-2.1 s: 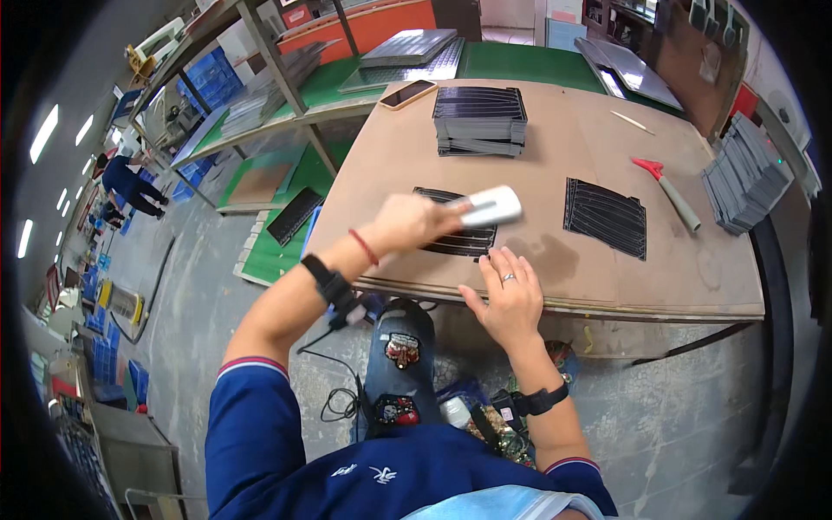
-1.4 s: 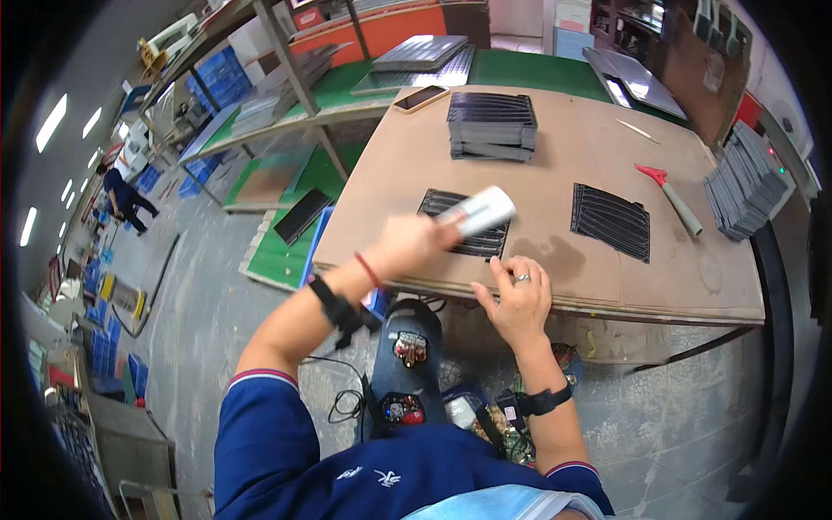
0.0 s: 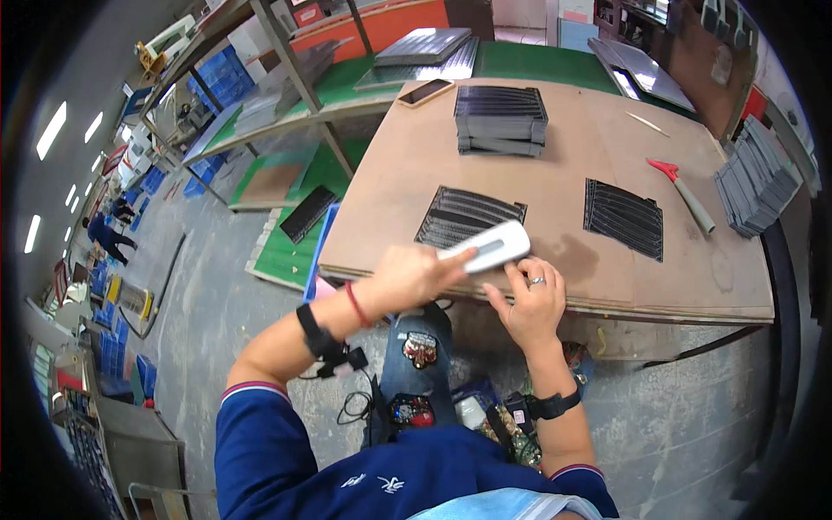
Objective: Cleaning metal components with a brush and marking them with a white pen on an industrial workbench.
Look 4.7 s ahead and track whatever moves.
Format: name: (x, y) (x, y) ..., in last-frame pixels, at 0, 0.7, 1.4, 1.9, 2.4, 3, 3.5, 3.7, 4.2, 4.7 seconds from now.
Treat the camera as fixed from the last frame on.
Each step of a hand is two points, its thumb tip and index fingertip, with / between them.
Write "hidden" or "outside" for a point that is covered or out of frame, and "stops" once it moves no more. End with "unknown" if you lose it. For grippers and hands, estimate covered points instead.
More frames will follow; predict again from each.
white cleaning brush: (484, 248) (527, 240) (487, 231) (444, 197) (415, 175) (390, 185) (390, 185) (391, 186) (416, 204) (384, 191)
black slotted metal sheet: (469, 221) (469, 221) (469, 221) (469, 221) (469, 221) (469, 221) (462, 220) (432, 237) (459, 229) (442, 232)
left hand: (446, 258)/(455, 235) (492, 249)/(505, 223) (457, 253)/(466, 226) (429, 228)/(432, 206) (421, 211)/(421, 192) (376, 216)/(376, 196) (380, 222)/(377, 198) (379, 221)/(376, 198) (403, 241)/(402, 217) (382, 222)/(382, 202)
right hand: (495, 289)/(515, 268) (495, 290)/(515, 269) (495, 289)/(514, 268) (498, 292)/(515, 269) (495, 290)/(513, 269) (494, 281)/(523, 270) (436, 265)/(436, 249) (487, 285)/(475, 274) (471, 265)/(502, 242) (477, 283)/(493, 263)

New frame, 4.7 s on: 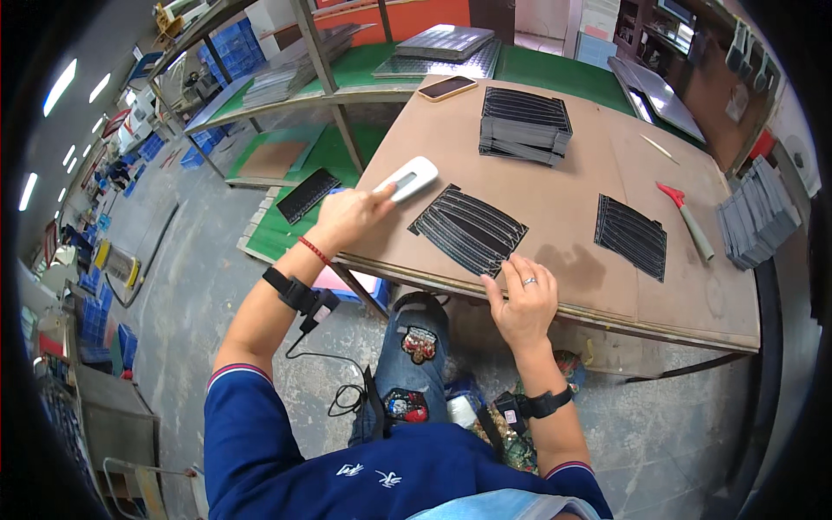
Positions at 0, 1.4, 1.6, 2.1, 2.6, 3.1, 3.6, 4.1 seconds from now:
white cleaning brush: (403, 181) (420, 181) (455, 227) (449, 200) (407, 156) (387, 157) (395, 166) (399, 168)
black slotted metal sheet: (468, 230) (475, 234) (477, 239) (482, 239) (468, 232) (482, 257) (633, 237) (629, 234)
left hand: (397, 212)/(399, 191) (413, 214)/(414, 196) (425, 248)/(435, 225) (432, 226)/(437, 208) (403, 181)/(404, 169) (380, 197)/(375, 181) (382, 203)/(379, 177) (389, 208)/(387, 184)
right hand: (489, 284)/(507, 266) (480, 288)/(497, 268) (479, 287)/(496, 266) (482, 289)/(499, 269) (478, 286)/(494, 266) (498, 305)/(497, 285) (647, 278)/(650, 266) (571, 149)/(574, 119)

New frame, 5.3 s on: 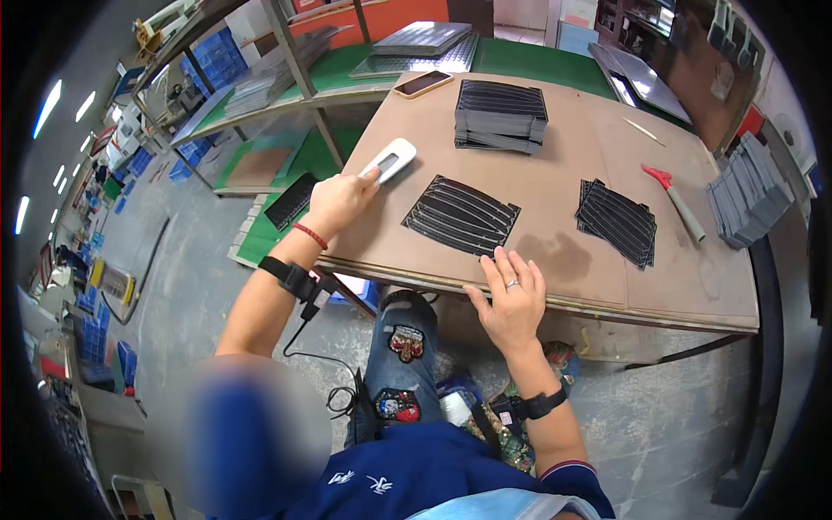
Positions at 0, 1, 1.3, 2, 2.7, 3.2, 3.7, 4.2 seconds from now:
white cleaning brush: (385, 164) (460, 187) (476, 241) (447, 220) (430, 169) (476, 230) (376, 166) (379, 163)
left hand: (384, 187)/(385, 174) (446, 210)/(443, 211) (447, 262)/(452, 250) (423, 251)/(432, 232) (425, 193)/(419, 195) (448, 254)/(455, 243) (368, 201)/(367, 182) (371, 203)/(370, 183)

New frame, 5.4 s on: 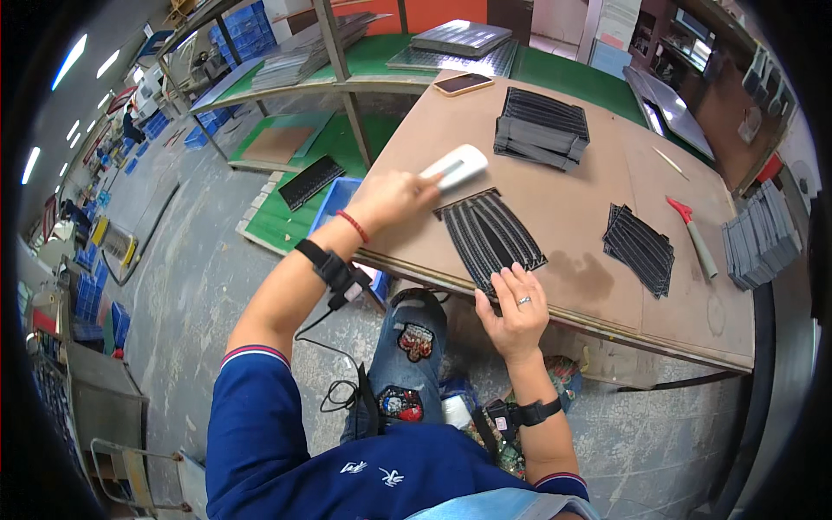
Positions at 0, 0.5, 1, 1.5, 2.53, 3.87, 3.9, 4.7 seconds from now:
white cleaning brush: (447, 170) (483, 201) (493, 244) (431, 168) (458, 211) (430, 181) stops
black slotted metal sheet: (491, 244) (493, 245) (481, 247) (481, 244) (499, 253) (501, 325) (499, 325) (494, 330)
left hand: (440, 202)/(438, 197) (467, 235)/(472, 219) (459, 258)/(470, 236) (435, 205)/(442, 189) (432, 241)/(439, 221) (453, 354)/(463, 359) stops
right hand: (484, 295)/(498, 282) (486, 295)/(498, 280) (490, 297)/(502, 283) (488, 296)/(501, 282) (486, 300)/(498, 286) (568, 372)/(570, 362) (569, 373)/(573, 361) (565, 387)/(584, 364)

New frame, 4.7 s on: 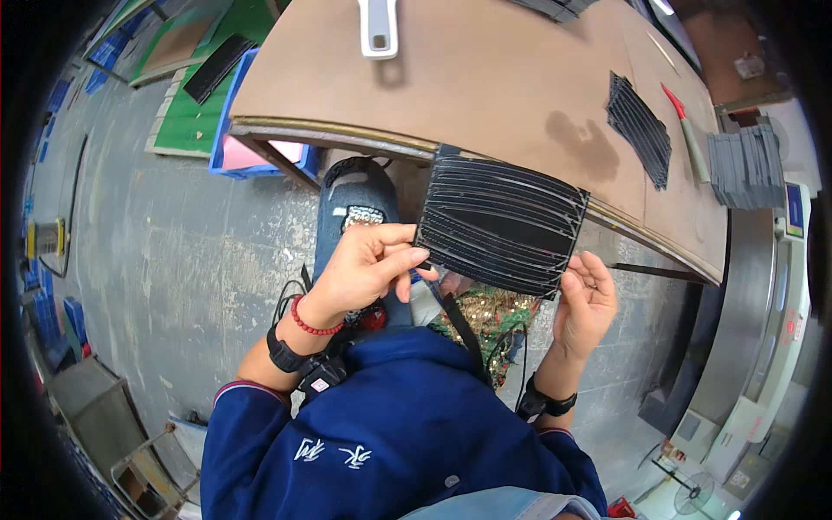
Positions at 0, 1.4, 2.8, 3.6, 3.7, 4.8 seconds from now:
black slotted metal sheet: (501, 224) (500, 225) (485, 234) (523, 93) (511, 95) (515, 85)
white pen: (664, 56) (664, 56) (664, 56) (664, 56) (664, 56) (677, 76)
left hand: (425, 257)/(442, 250) (420, 256)/(441, 244) (402, 268)/(421, 275) (449, 106)/(446, 129) (438, 111)/(433, 134) (444, 108)/(440, 130)
right hand: (566, 284)/(587, 256) (576, 281)/(587, 256) (542, 280)/(547, 259) (767, 140)/(766, 143) (753, 106)/(753, 112) (689, 96)/(689, 93)

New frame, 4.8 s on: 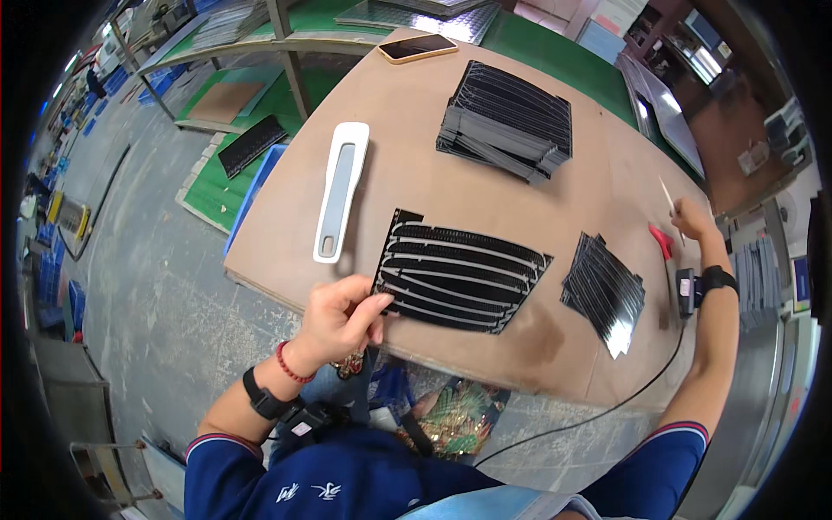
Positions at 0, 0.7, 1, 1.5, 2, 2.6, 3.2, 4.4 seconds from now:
black slotted metal sheet: (458, 276) (428, 413) (385, 419) (381, 410) (378, 409) (373, 420) stops
white pen: (671, 204) (538, 468) (457, 447) (449, 435) (434, 448) (443, 434) (446, 429) (419, 428)
left hand: (385, 300)/(381, 318) (363, 412)/(372, 410) (339, 421)/(343, 420) (348, 404)/(358, 405) (347, 406)/(356, 405) (346, 417)/(357, 418) stops
right hand: (682, 225)/(682, 220) (523, 451)/(527, 434) (436, 431)/(450, 423) (429, 420)/(443, 410) (419, 433)/(424, 417) (406, 417)/(412, 415) (411, 413)/(413, 413) (380, 414)/(385, 412)

